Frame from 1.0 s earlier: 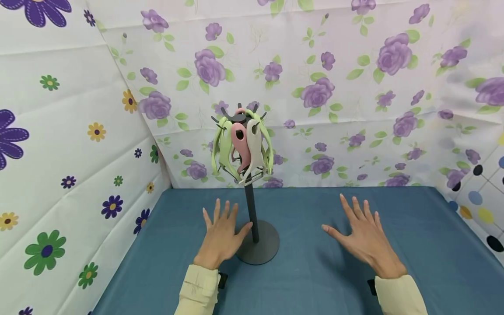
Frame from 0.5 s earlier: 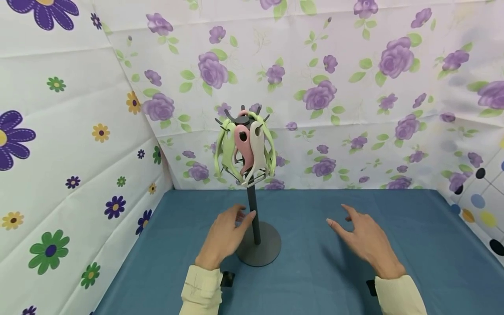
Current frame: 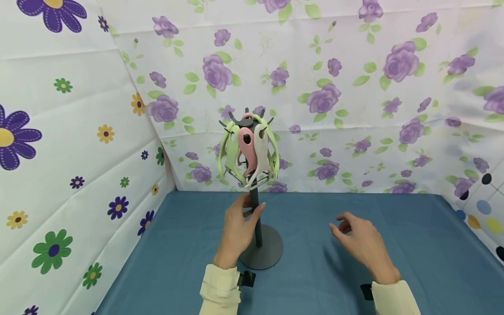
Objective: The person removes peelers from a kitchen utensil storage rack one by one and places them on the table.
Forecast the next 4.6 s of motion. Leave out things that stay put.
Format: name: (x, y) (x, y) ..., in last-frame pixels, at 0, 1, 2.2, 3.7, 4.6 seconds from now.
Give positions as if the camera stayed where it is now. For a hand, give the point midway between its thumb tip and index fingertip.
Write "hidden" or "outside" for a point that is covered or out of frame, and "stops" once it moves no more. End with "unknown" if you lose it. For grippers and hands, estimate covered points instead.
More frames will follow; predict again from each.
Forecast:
right hand: (326, 221) (302, 203) (288, 185) (270, 175) (281, 175)

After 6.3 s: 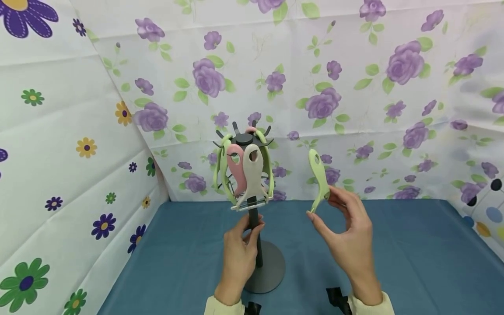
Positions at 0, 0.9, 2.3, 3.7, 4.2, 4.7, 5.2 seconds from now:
light green peeler: (320, 179) (325, 182) (327, 182) (328, 186) stops

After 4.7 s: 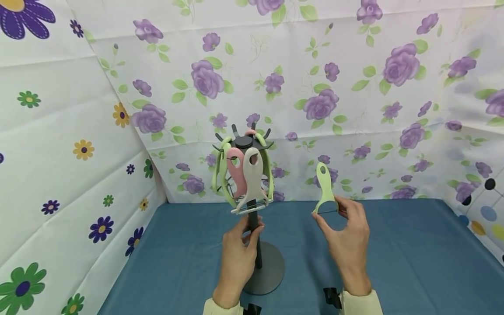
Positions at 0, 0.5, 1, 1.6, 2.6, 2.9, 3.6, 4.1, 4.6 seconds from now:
light green peeler: (325, 187) (326, 188) (325, 188) (325, 191) (323, 193) (322, 194) (322, 196) stops

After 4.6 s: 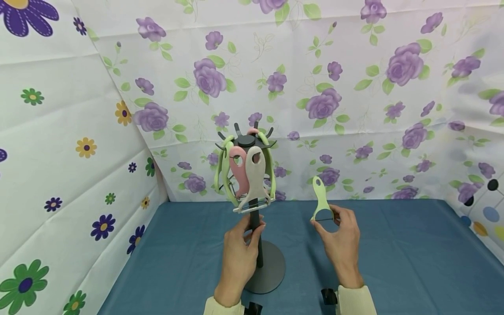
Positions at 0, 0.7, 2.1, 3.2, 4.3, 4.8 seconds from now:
light green peeler: (321, 198) (320, 201) (320, 206) (319, 212) stops
right hand: (316, 212) (315, 215) (316, 219) (314, 223) stops

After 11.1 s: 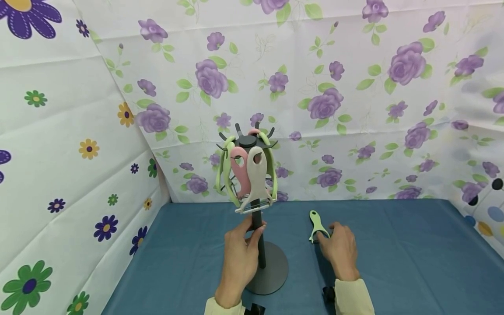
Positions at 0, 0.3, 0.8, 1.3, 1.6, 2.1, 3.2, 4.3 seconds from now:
right hand: (320, 229) (320, 223) (318, 215) (314, 211) (312, 209) (309, 208) (296, 204) (273, 214)

